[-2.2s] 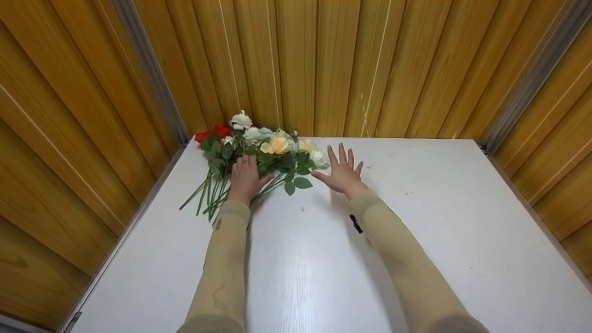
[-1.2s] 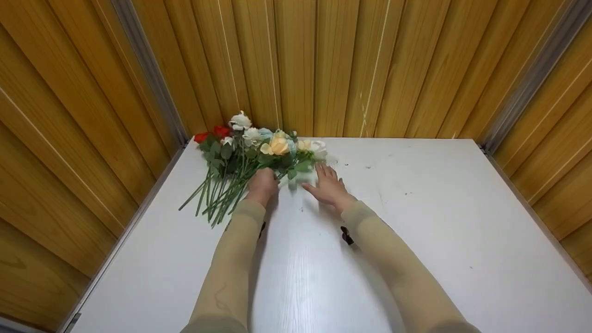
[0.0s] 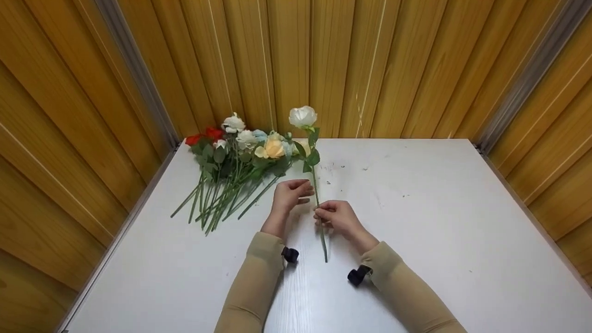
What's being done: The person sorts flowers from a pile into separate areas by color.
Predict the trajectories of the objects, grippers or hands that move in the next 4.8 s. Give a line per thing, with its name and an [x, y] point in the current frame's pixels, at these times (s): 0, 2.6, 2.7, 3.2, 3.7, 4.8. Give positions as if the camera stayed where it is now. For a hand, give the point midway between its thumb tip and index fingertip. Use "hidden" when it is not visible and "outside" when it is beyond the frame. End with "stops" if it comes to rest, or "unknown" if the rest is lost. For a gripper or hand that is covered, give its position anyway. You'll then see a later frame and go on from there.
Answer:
white rose with leaves: [313, 166] [466, 183] stops
light blue flower sprig: [271, 164] [271, 164] [271, 164] [283, 169] [305, 154] [325, 141]
left hand: [312, 184] [270, 200] [271, 199] [283, 196] [306, 191] [323, 186]
right hand: [321, 214] [497, 212] [494, 209] [441, 181] [368, 189] [333, 206]

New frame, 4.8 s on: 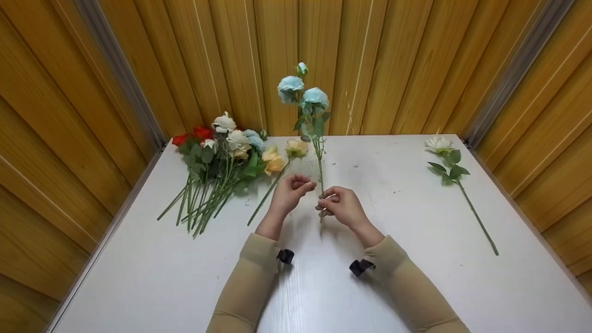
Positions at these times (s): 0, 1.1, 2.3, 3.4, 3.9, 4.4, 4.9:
light blue flower sprig: [315, 139] [409, 152] [409, 168] stops
peach rose with leaves: [249, 179] [249, 179] [241, 170] [263, 152] [292, 162] [315, 153] [355, 155]
left hand: [314, 184] [228, 195] [234, 191] [276, 173] [303, 179] [297, 182] [273, 199]
right hand: [325, 204] [417, 202] [430, 216] [357, 192] [308, 214] [327, 208] [363, 198]

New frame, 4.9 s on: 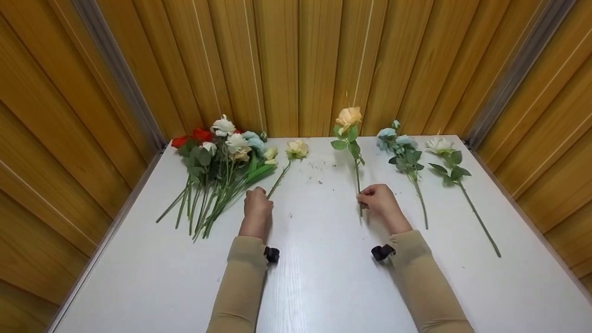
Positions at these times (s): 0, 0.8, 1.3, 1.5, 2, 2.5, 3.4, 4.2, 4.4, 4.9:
peach rose with leaves: [355, 157] [364, 173] [365, 173] [360, 173] stops
pale peach rose with bare stem: [280, 176] [290, 181] [291, 173] [291, 167] [296, 160] [309, 160] [357, 147] [373, 170] [365, 171] [361, 172]
left hand: [273, 202] [294, 200] [298, 197] [299, 193] [306, 188] [319, 188] [240, 179] [233, 198] stops
right hand: [363, 200] [378, 209] [379, 210] [378, 203] [346, 200] [317, 214] [365, 194] [382, 202] [376, 204] [374, 205]

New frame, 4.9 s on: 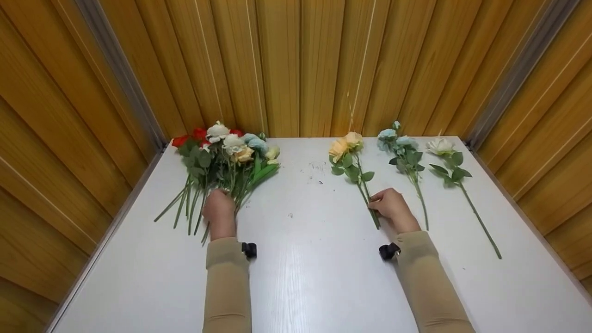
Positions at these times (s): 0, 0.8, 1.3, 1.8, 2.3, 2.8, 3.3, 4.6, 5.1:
white two-bloom flower sprig: [227, 166] [229, 166] [242, 153] [268, 147] [288, 153] [293, 155] [386, 119] hidden hidden
left hand: [232, 199] [236, 193] [251, 180] [289, 176] [315, 184] [320, 185] [279, 177] [244, 206] unknown
right hand: [374, 206] [374, 204] [372, 193] [328, 205] [315, 218] [327, 214] [396, 181] unknown

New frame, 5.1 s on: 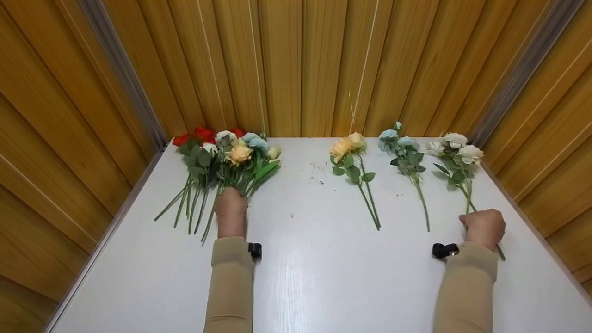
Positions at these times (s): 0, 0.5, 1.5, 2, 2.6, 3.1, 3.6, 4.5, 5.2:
cream tulip: [254, 178] [256, 177] [244, 162] [279, 157] [304, 172] [315, 187] [312, 188] stops
cream tulip: hidden hidden [259, 187] [259, 187] [259, 187] [259, 187] [262, 190] [266, 182] [299, 166]

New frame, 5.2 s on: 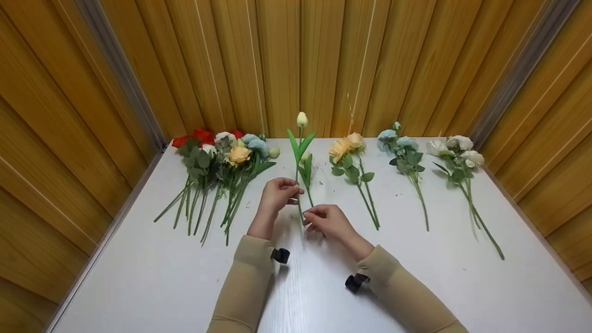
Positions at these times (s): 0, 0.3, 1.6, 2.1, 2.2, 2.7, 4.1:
cream tulip: [298, 166] [308, 173] [314, 190] [314, 190] [314, 190] [314, 190] [315, 185]
light blue flower sprig: [243, 170] [243, 170] [243, 170] [243, 170] [243, 170] [242, 170] [304, 138]
left hand: [302, 189] [312, 194] [229, 199] [228, 197] [234, 198] [242, 201] [319, 186]
right hand: [310, 219] [314, 220] [324, 228] [324, 228] [324, 227] [324, 226] [317, 205]

